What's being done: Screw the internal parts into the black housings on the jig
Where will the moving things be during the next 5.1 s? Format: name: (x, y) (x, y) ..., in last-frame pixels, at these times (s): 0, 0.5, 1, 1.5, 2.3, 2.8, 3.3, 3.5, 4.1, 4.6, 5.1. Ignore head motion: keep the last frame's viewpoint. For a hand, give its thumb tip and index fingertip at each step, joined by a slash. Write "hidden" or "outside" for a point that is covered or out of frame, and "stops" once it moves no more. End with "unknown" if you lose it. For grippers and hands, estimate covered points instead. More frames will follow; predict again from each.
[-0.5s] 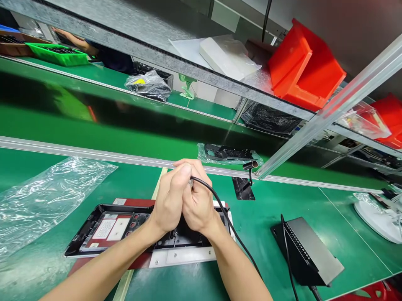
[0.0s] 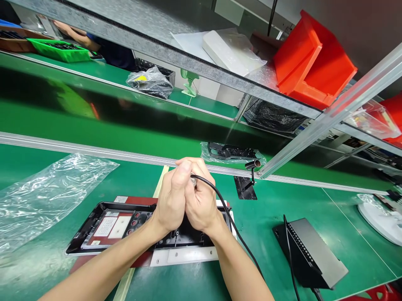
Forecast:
left hand: (187, 161)/(200, 188) (187, 160)/(205, 178) (186, 161)/(204, 187) (187, 161)/(199, 186) (182, 158)/(197, 185) (180, 160)/(190, 181) (182, 160)/(197, 185) (181, 160)/(195, 188) (181, 161)/(186, 191) stops
right hand: (183, 173)/(171, 179) (181, 174)/(168, 177) (178, 176)/(169, 179) (182, 173)/(172, 182) (182, 175)/(174, 181) (180, 177)/(172, 182) (181, 176)/(173, 181) (181, 176)/(173, 182) (180, 178)/(175, 185) stops

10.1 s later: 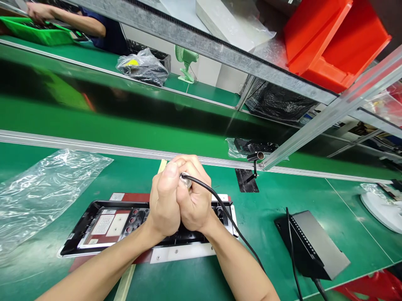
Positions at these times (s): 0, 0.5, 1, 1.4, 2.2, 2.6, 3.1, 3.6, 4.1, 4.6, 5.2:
left hand: (175, 161)/(181, 190) (174, 161)/(179, 184) (175, 162)/(178, 186) (176, 163)/(185, 189) (177, 162)/(182, 189) (177, 164)/(191, 182) (176, 164)/(183, 190) (177, 164)/(182, 190) (178, 165)/(181, 190) (183, 162)/(187, 189) (166, 160)/(185, 194)

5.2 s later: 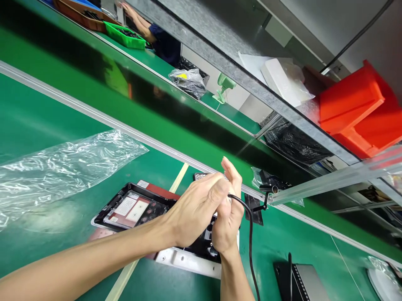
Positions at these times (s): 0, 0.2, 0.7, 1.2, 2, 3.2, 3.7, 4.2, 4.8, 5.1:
corded electric screwdriver with yellow grip: (224, 201) (213, 205) (212, 208) (213, 210) (213, 209) (211, 210) stops
left hand: (228, 176)/(220, 206) (202, 162)/(202, 187) (181, 215)/(175, 220) (176, 220)/(174, 227) stops
right hand: (218, 192)/(204, 186) (222, 191)/(207, 196) (222, 192)/(216, 206) (231, 188)/(223, 206) (232, 188)/(225, 206) (227, 188)/(222, 206) stops

